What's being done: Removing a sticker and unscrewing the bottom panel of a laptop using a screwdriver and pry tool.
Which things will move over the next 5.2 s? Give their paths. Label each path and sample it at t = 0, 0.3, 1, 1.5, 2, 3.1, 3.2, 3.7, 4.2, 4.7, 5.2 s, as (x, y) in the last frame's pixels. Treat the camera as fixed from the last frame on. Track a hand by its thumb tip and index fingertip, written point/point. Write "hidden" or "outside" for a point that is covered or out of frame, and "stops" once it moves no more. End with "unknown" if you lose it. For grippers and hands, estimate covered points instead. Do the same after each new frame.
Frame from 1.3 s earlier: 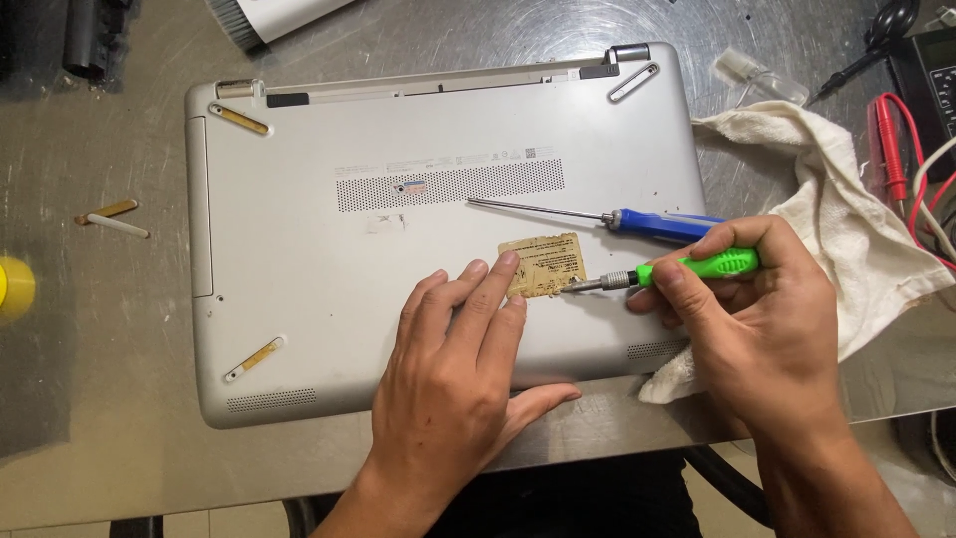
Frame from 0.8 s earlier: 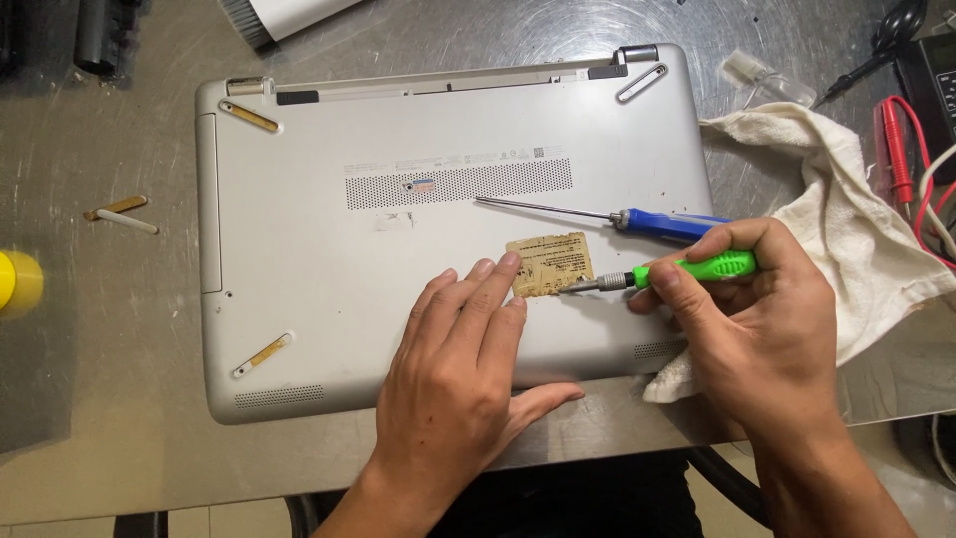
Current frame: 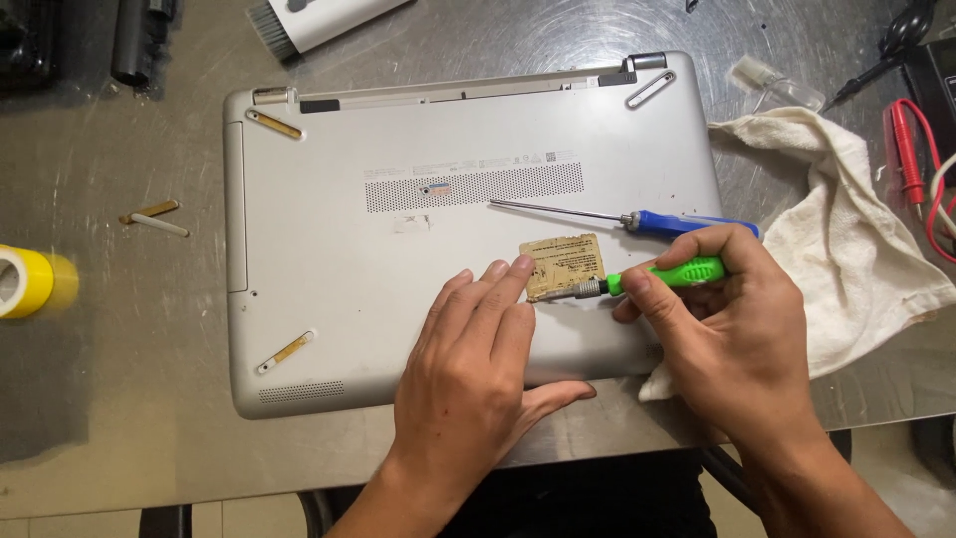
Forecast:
green-handled screwdriver: (639, 281) (673, 273) (630, 278) (660, 267) outside (918, 205) stops
white cloth rag: (844, 254) (844, 254) (844, 254) (844, 254) (844, 254) (871, 315) (842, 354) (768, 361) (756, 351) (851, 369) (816, 274)
left hand: (600, 384)/(526, 313) (599, 385)/(524, 318) (599, 382)/(528, 321) (555, 294)/(548, 291) (626, 168)/(552, 191) (489, 337)/(464, 218) (488, 361)/(456, 245) (481, 365)/(454, 252) (478, 363)/(482, 270) (493, 358)/(512, 280) (550, 378)/(559, 256)
right hand: (628, 277)/(664, 267) (668, 258)/(704, 254) (631, 269)/(661, 265) (675, 255)/(700, 258) outside (951, 165)/outside (676, 298)/(684, 270) (548, 263)/(572, 266) (547, 238)/(574, 250) (644, 253)/(666, 254) (821, 235)/(854, 205)

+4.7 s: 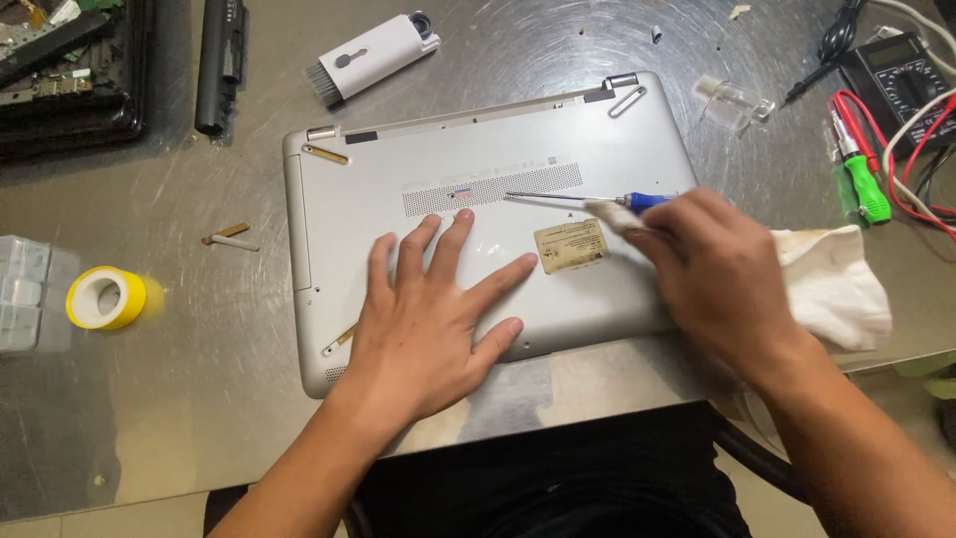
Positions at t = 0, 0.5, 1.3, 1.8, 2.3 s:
white cloth rag: (807, 281) (771, 216) (832, 217) stops
blue-handled screwdriver: (624, 200) (624, 200) (624, 200) (634, 205) (740, 165)
left hand: (522, 322)/(531, 257) (572, 334)/(568, 234) (577, 323)/(568, 233) (568, 338)/(514, 317) (305, 321)/(275, 279)
right hand: (638, 227)/(655, 225) (778, 195)/(798, 168) (590, 262)/(596, 242) (651, 224)/(664, 189) (711, 181)/(735, 141)

